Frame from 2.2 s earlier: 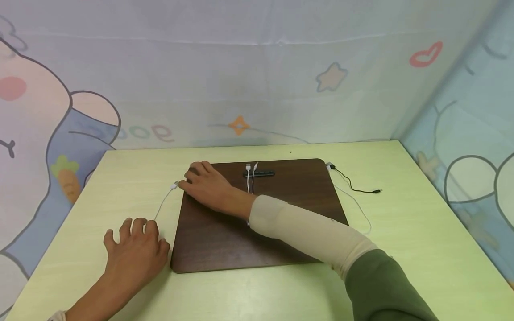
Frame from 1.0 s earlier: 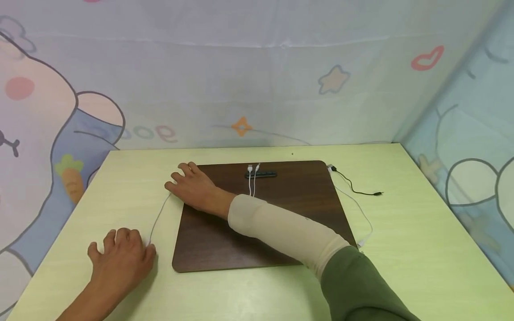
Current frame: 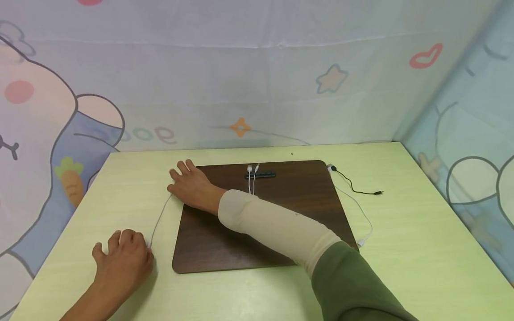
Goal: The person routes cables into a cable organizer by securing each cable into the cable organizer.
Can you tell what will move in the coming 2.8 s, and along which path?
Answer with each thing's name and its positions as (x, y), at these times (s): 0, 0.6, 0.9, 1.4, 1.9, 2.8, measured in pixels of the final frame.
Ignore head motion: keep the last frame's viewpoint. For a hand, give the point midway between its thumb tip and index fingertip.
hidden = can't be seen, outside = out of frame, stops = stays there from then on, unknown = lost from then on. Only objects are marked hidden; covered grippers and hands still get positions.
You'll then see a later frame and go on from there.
white charging cable: (159, 217) (160, 217) (161, 216) (162, 214) (169, 212) (191, 204)
left hand: (148, 244) (151, 241) (152, 241) (157, 239) (164, 242) (182, 236)
right hand: (182, 188) (181, 187) (180, 187) (180, 186) (184, 180) (203, 172)

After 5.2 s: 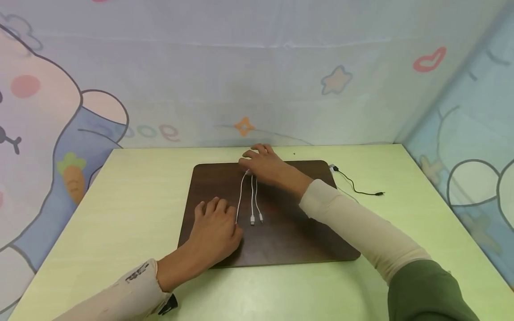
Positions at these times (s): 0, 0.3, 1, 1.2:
white charging cable: hidden (243, 195) (256, 191) (258, 191)

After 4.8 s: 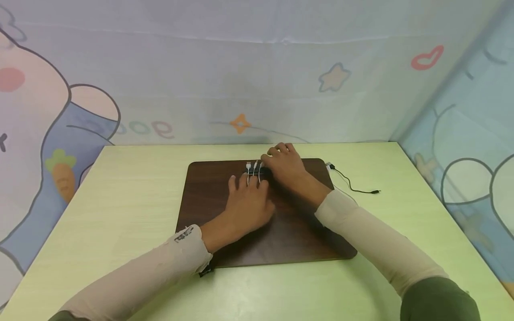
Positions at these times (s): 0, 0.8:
white charging cable: (260, 180) (263, 196)
left hand: (264, 192) (260, 173)
right hand: (263, 163) (276, 178)

